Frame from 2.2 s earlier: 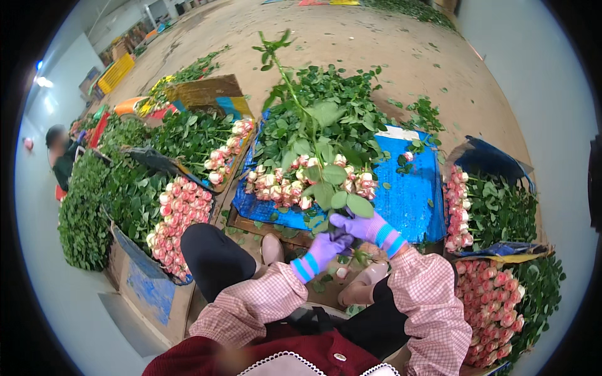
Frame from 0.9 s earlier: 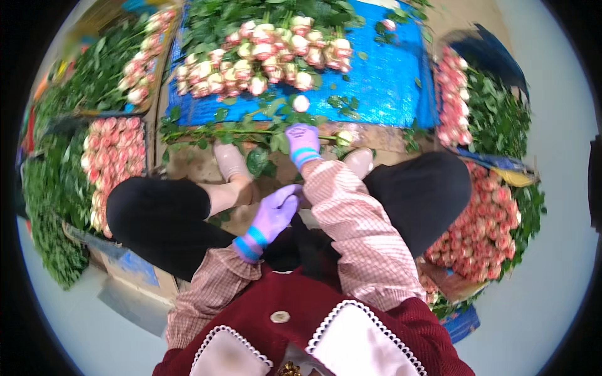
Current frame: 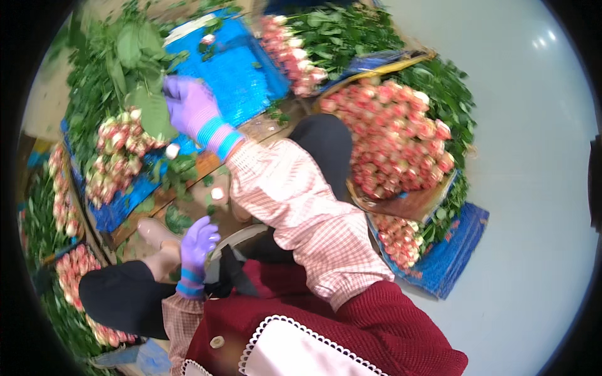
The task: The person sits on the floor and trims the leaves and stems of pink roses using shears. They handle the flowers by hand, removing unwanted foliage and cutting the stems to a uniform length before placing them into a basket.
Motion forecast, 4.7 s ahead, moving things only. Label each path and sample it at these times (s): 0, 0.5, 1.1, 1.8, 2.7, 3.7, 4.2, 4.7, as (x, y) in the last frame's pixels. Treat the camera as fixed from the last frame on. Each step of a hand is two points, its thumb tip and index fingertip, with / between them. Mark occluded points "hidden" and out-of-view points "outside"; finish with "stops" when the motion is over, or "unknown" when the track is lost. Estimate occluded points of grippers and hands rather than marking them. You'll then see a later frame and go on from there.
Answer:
long-stemmed pale pink rose: (141, 75) (501, 102) (451, 112) hidden hidden hidden hidden hidden
left hand: (206, 231)/(207, 220) (191, 234)/(193, 224) (193, 232)/(192, 224) (193, 231)/(194, 223) (194, 231)/(194, 222) (193, 231)/(193, 223) (192, 233)/(193, 223) (136, 163)/(135, 159)
right hand: (164, 102)/(169, 95) (490, 107)/(491, 106) (454, 105)/(458, 97) (408, 112)/(412, 113) (422, 121)/(421, 119) (439, 140)/(439, 136) (438, 115)/(439, 105) (202, 104)/(189, 92)

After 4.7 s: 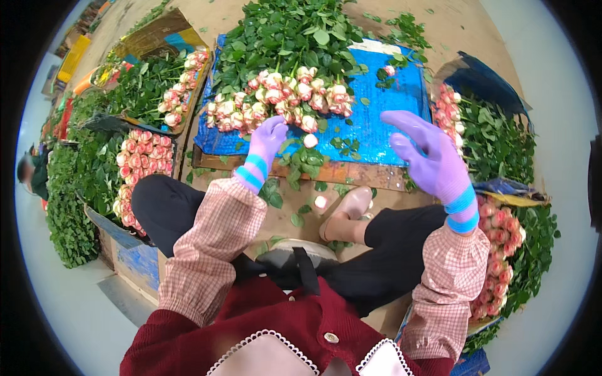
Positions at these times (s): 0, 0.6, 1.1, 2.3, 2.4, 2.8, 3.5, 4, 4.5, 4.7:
long-stemmed pale pink rose: hidden (283, 47) (303, 84) (268, 166) (267, 168) (262, 167) (269, 167) (341, 55) (550, 254) (532, 232)
left hand: (286, 125)/(285, 120) (286, 65)/(282, 66) (320, 167)/(325, 168) (301, 224)/(306, 219) (301, 224)/(306, 219) (293, 224)/(300, 218) (291, 225)/(298, 220) (292, 225)/(299, 217) (282, 216)/(289, 211) (283, 220)/(290, 213)
right hand: (398, 142)/(392, 122) (364, 147)/(363, 134) (339, 142)/(341, 132) (304, 173)/(306, 173) (303, 173)/(306, 174) (299, 174)/(299, 173) (300, 172)/(300, 173) (359, 114)/(362, 108) (536, 254)/(539, 252) (521, 250)/(528, 248)

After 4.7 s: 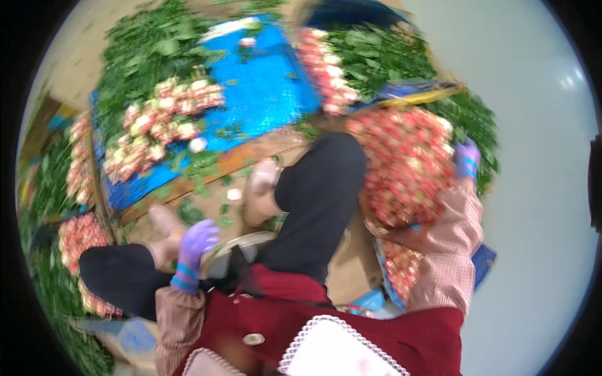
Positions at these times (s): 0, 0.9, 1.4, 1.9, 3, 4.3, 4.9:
long-stemmed pale pink rose: hidden (167, 60) (152, 84) (176, 141) (177, 192) (332, 56) (479, 132)
left hand: (207, 230)/(213, 220) (174, 83)/(161, 80) (188, 131)/(195, 122) (246, 197)/(247, 189) (228, 220)/(230, 210) (213, 222)/(217, 213) (203, 221)/(208, 212)
right hand: (462, 147)/(469, 143) (271, 111)/(259, 92) (256, 113)/(247, 97) (222, 162)/(221, 156) (210, 175)/(208, 174) (335, 53)/(343, 34) (466, 136)/(475, 133)

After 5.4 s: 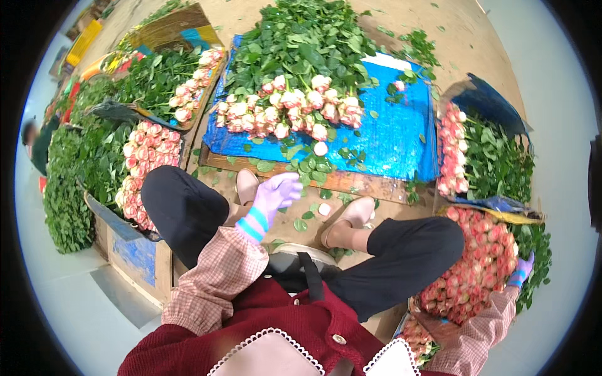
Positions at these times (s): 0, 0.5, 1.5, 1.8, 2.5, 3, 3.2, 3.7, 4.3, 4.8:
bunch of pink and cream roses: hidden (295, 60) (270, 37) (266, 45) (270, 95) (285, 101) (270, 94) (282, 94) (271, 80) (250, 77)
pair of pink and cream roses: hidden hidden hidden hidden (317, 87) (310, 93) (313, 79) (305, 92) hidden hidden
left hand: (292, 184)/(298, 176) (299, 83)/(283, 70) (267, 49)/(278, 50) (261, 61)/(270, 63) (273, 110)/(278, 107) (296, 116)/(298, 114) (274, 104)/(292, 105) (280, 98)/(294, 101) (260, 96)/(274, 89) (230, 90)/(246, 77)
right hand: (521, 260)/(533, 249) (537, 225)/(546, 214) (506, 196)/(509, 176) (471, 144)/(468, 124) (307, 98)/(321, 78) (304, 106)/(310, 100) (307, 77)/(306, 80) (295, 92)/(298, 92) (276, 81)/(285, 76) (269, 118)/(293, 97)

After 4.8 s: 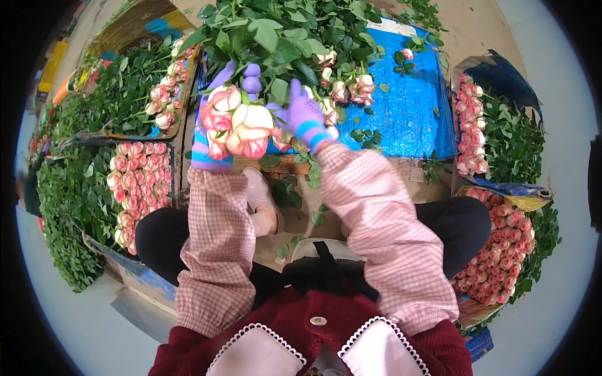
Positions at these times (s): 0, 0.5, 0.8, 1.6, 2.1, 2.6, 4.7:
bunch of pink and cream roses: (252, 61) (174, 99) (165, 176) (258, 109) (262, 112) (252, 111) (116, 209)
left hand: (226, 84)/(245, 62) (208, 210)/(209, 197) (208, 234)/(217, 221) (250, 136)/(264, 120) (273, 146)/(284, 137) (253, 146)/(265, 132) (115, 290)/(123, 280)
right hand: (275, 104)/(301, 76) (281, 100)/(298, 73) (310, 86)/(324, 64) (268, 122)/(273, 114) (269, 109)/(271, 101) (261, 119)/(266, 107) (438, 45)/(440, 47)

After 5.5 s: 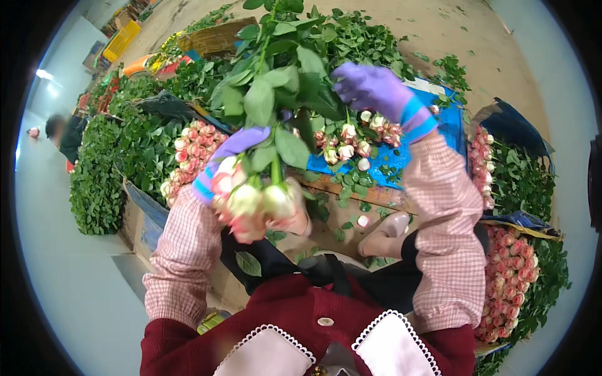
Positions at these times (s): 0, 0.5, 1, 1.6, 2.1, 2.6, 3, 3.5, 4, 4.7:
bunch of pink and cream roses: (265, 113) (319, 123) (320, 139) (327, 138) (338, 145) (336, 148) (326, 147) (320, 155) (310, 159) (232, 161)
small-budded pale rose: hidden hidden hidden hidden hidden hidden hidden hidden (349, 160) (355, 142)
left hand: (262, 134)/(277, 133) (300, 141)/(316, 124) (314, 161)/(326, 159) (298, 141)/(305, 146) (321, 152)/(330, 155) (335, 173)/(343, 178) (310, 163)/(325, 166) (317, 163)/(332, 163) (313, 166)/(329, 165) (218, 191)/(229, 214)
right hand: (355, 70)/(345, 72) (330, 135)/(324, 124) (333, 120)/(323, 125) (338, 125)/(329, 129) (348, 128)/(338, 131) (342, 130)/(336, 130) (351, 134)/(348, 135) (323, 151)/(327, 146) (340, 141)/(338, 145) (369, 161)/(369, 155)

